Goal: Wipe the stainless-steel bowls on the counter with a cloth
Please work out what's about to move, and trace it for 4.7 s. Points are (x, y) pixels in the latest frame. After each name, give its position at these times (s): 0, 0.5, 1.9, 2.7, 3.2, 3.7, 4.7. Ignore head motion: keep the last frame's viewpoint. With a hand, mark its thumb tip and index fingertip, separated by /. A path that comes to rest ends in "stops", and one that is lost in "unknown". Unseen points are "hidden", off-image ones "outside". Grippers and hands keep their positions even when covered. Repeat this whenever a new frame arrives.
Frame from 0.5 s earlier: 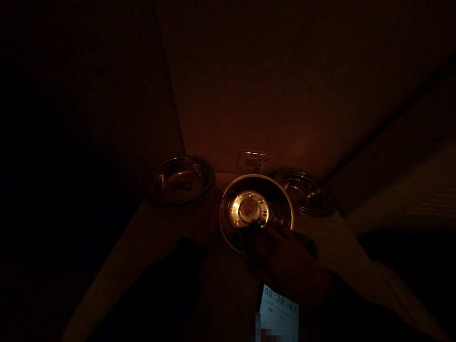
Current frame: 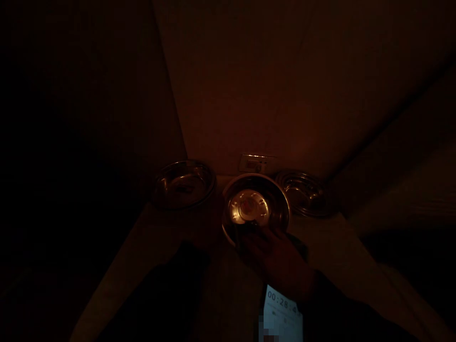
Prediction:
dark green cloth: (261, 234) (248, 233) (257, 234) (243, 219) (261, 238) (248, 232) (273, 236)
right hand: (245, 254)/(239, 237) (229, 242)/(227, 234) (237, 252)/(235, 238) (229, 226)/(225, 213) (245, 251)/(240, 246) (229, 249)/(223, 225) (254, 261)/(240, 251)

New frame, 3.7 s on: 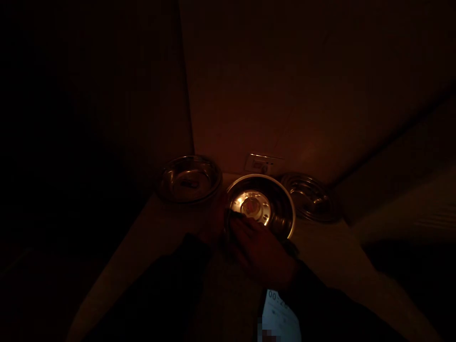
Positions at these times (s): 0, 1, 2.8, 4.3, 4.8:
dark green cloth: (252, 230) (276, 236) (270, 234) (267, 234) (259, 231)
left hand: (227, 192)/(235, 193) (228, 190)/(241, 191) (226, 194)/(236, 204) unknown
right hand: (232, 246)/(227, 221) (257, 259)/(243, 249) (248, 252)/(241, 241) (241, 245)/(231, 234) (240, 243)/(229, 229)

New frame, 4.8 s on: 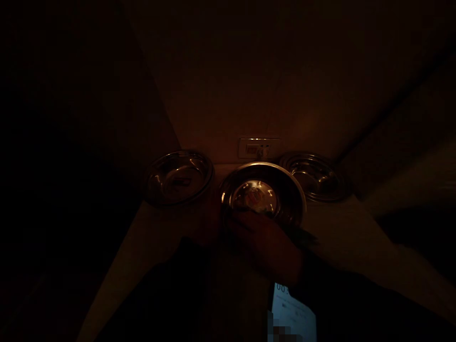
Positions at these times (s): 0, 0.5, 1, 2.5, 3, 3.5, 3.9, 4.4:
dark green cloth: (259, 223) (277, 235) (276, 226) (251, 216) (307, 221) (288, 236) (294, 238) (291, 236)
right hand: (239, 240)/(227, 226) (245, 252)/(233, 238) (246, 242)/(239, 234) (230, 223)/(222, 211) (281, 241)/(267, 233) (249, 247)/(239, 238) (255, 253)/(244, 244) (257, 250)/(243, 243)

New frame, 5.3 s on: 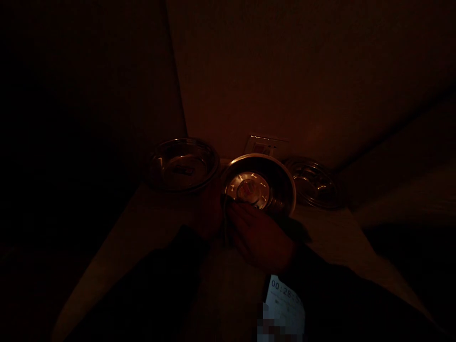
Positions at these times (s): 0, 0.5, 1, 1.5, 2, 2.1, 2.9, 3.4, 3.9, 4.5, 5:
dark green cloth: (262, 219) (262, 222) (272, 229) (285, 230) (272, 233) (277, 231) (295, 217) (285, 229) (271, 229) (285, 226) (281, 218)
left hand: (218, 178)/(228, 185) (216, 178)/(227, 181) (222, 178)/(233, 182) (224, 176)/(235, 177) (220, 178)/(232, 184) (217, 176)/(231, 183) (219, 175)/(233, 183) (216, 174)/(229, 186) stops
right hand: (230, 232)/(224, 210) (228, 232)/(221, 210) (238, 239)/(229, 219) (263, 243)/(245, 229) (243, 244)/(231, 230) (256, 244)/(240, 233) (272, 240)/(259, 238) (254, 240)/(246, 237) (244, 239)/(236, 236) (258, 241)/(245, 236) (252, 228)/(241, 228)

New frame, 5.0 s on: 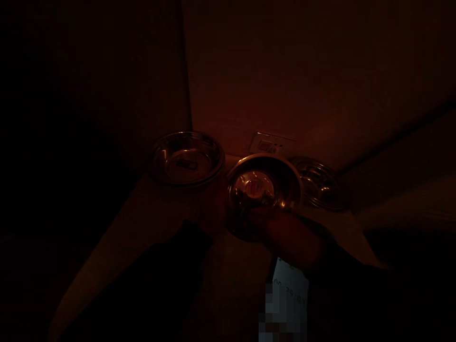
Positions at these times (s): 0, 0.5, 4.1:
dark green cloth: (285, 217) (266, 216) (288, 225)
right hand: (255, 225)/(243, 224) (243, 225)/(229, 217) (262, 238)/(248, 232)

